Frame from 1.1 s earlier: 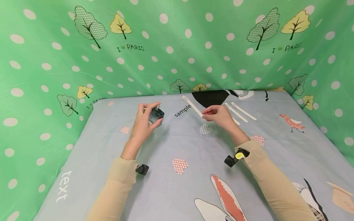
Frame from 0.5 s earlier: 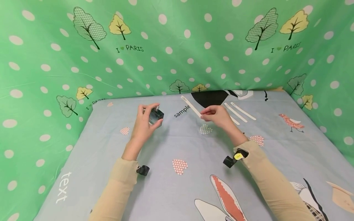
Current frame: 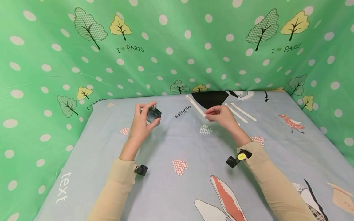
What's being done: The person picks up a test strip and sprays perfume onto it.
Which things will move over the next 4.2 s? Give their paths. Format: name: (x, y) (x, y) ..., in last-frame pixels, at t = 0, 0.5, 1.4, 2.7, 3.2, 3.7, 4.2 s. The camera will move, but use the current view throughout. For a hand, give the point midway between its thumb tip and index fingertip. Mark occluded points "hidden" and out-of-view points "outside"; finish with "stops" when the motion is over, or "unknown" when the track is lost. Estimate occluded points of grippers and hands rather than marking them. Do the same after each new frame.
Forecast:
white paper test strip: (196, 106) (200, 107) (208, 116) (209, 120) stops
right hand: (204, 115) (208, 116) (214, 122) (218, 124) stops

